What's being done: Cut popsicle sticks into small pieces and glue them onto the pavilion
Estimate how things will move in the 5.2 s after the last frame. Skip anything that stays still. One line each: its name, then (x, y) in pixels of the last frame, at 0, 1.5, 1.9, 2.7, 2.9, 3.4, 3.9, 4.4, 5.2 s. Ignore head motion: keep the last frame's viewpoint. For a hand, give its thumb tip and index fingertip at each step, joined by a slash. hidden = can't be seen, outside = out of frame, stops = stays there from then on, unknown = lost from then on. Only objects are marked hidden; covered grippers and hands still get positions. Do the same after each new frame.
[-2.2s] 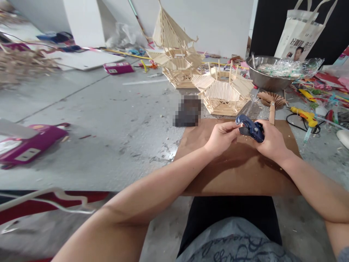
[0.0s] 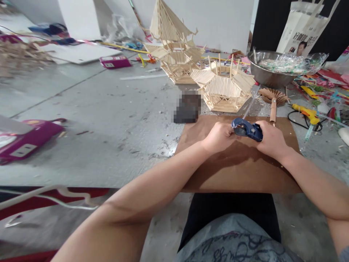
blue cutting pliers: (248, 129) (251, 125) (248, 128) (247, 129) (247, 130) (247, 131) (258, 119) (260, 126) (258, 121)
short wooden stick: (234, 127) (237, 125) (235, 127) (235, 128) (235, 128) (238, 127) (242, 125) (242, 129) (244, 126)
left hand: (236, 134)/(239, 139) (239, 132)/(239, 139) (234, 135)/(238, 141) (233, 136)/(239, 141) (232, 136)/(239, 142) (235, 138)/(240, 141) (247, 130)/(246, 138) (248, 138)/(241, 145) (246, 129)/(245, 133)
right hand: (254, 138)/(253, 126) (258, 136)/(256, 123) (256, 137)/(254, 125) (254, 138)/(254, 126) (253, 138)/(254, 129) (255, 138)/(256, 131) (259, 130)/(261, 121) (250, 137)/(253, 130) (253, 134)/(255, 123)

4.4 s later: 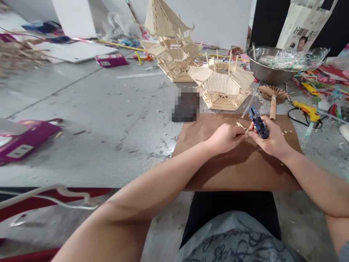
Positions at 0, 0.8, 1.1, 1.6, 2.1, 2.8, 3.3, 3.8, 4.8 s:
blue cutting pliers: (259, 124) (257, 119) (250, 123) stops
short wooden stick: (241, 127) (244, 124) (238, 120) (237, 122) (237, 122) stops
left hand: (248, 136)/(240, 144) (245, 127)/(244, 131) (245, 126)/(243, 128) (243, 128)/(243, 129) (242, 128)/(243, 128) (241, 130)/(243, 131) (239, 131)/(243, 131) (238, 132)/(242, 135) (245, 130)/(243, 131)
right hand: (249, 135)/(252, 128) (252, 132)/(255, 121) (256, 134)/(253, 120) (256, 133)/(254, 121) (255, 134)/(255, 123) (257, 136)/(254, 125) (256, 136)/(254, 125) (255, 135)/(256, 127) (254, 132)/(258, 128)

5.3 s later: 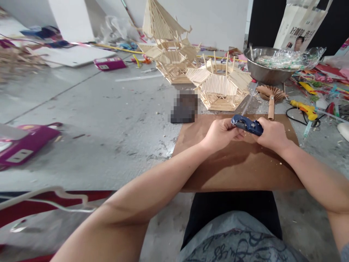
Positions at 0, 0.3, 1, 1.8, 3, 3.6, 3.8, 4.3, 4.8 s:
blue cutting pliers: (248, 125) (249, 121) (267, 107) (260, 115) (258, 116) (251, 121) (251, 122) (260, 114) (256, 119)
short wooden stick: (236, 125) (239, 123) (235, 120) (224, 118) (222, 118) (237, 119) (236, 120) (243, 124) (246, 130)
left hand: (243, 130)/(241, 131) (244, 129)/(242, 130) (236, 125)/(233, 129) (219, 122)/(220, 127) (220, 122)/(223, 124) (236, 119)/(234, 121) (238, 121)/(234, 123) (244, 124)/(243, 122) (252, 135)/(249, 135)
right hand: (254, 132)/(257, 127) (255, 129)/(258, 123) (271, 120)/(274, 101) (265, 123)/(265, 107) (263, 124)/(263, 108) (257, 126)/(256, 113) (257, 126)/(257, 115) (252, 125)/(258, 117) (247, 130)/(254, 120)

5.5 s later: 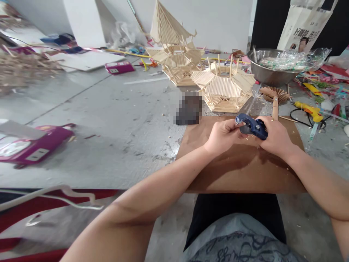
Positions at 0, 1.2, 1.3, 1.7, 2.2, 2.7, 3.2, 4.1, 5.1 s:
blue cutting pliers: (253, 127) (252, 128) (252, 128) (253, 128) (252, 129) (252, 130) (252, 130) (252, 128) (258, 120)
short wooden stick: (241, 124) (238, 127) (238, 127) (238, 128) (237, 128) (236, 131) (236, 130) (237, 129) hidden
left hand: (246, 129)/(246, 132) (241, 133)/(244, 136) (241, 133)/(245, 136) (239, 134)/(245, 136) (237, 134)/(244, 136) (240, 136)/(244, 138) (243, 134)/(244, 138) (246, 134)/(243, 136) (220, 129)/(214, 131)
right hand: (256, 135)/(255, 122) (255, 135)/(256, 124) (257, 134)/(257, 124) (256, 135)/(257, 126) (256, 135)/(257, 126) (257, 136)/(259, 130) (252, 137)/(259, 130) (256, 134)/(261, 129) (261, 128)/(263, 119)

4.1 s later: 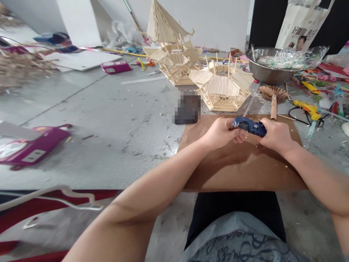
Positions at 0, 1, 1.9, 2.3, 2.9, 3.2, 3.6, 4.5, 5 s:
blue cutting pliers: (251, 127) (256, 119) (258, 117) (258, 119) (257, 119) (253, 123) (251, 125) (255, 126) (254, 126)
short wooden stick: (236, 127) hidden (240, 126) (247, 129) (243, 121) (241, 122) (239, 123) (245, 128) (241, 127)
left hand: (245, 132)/(242, 135) (219, 128)/(213, 130) (238, 127)/(239, 129) (247, 133)/(250, 133) (246, 128)/(242, 128) (245, 129)/(244, 127) (243, 130)/(245, 129) (250, 127)/(245, 131) (248, 136)/(246, 142)
right hand: (254, 133)/(260, 128) (260, 127)/(262, 117) (257, 126)/(260, 115) (250, 130)/(258, 116) (253, 127)/(258, 116) (254, 131)/(256, 119) (254, 133)/(254, 121) (250, 135)/(251, 124) (250, 134)/(254, 121)

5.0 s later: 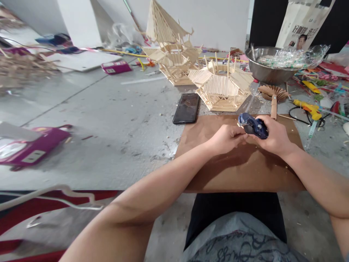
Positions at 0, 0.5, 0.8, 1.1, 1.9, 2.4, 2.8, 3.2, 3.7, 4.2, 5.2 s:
blue cutting pliers: (254, 126) (252, 124) (251, 125) (251, 125) (270, 111) (272, 108) (265, 112) (252, 125) (250, 126) stops
left hand: (248, 136)/(245, 143) (243, 128)/(244, 130) (238, 129)/(244, 131) (237, 132)/(244, 137) (241, 126)/(241, 127) (241, 126)/(242, 127) (243, 126)/(243, 127) (240, 129)/(243, 130) (236, 132)/(244, 131) (237, 132)/(244, 132) (242, 133)/(245, 134)
right hand: (250, 134)/(253, 121) (254, 132)/(254, 120) (254, 133)/(254, 121) (254, 134)/(254, 122) (276, 119)/(278, 101) (277, 118)/(278, 100) (270, 119)/(270, 98) (258, 132)/(252, 117) (258, 132)/(252, 119) (259, 134)/(253, 123) (258, 136)/(255, 126)

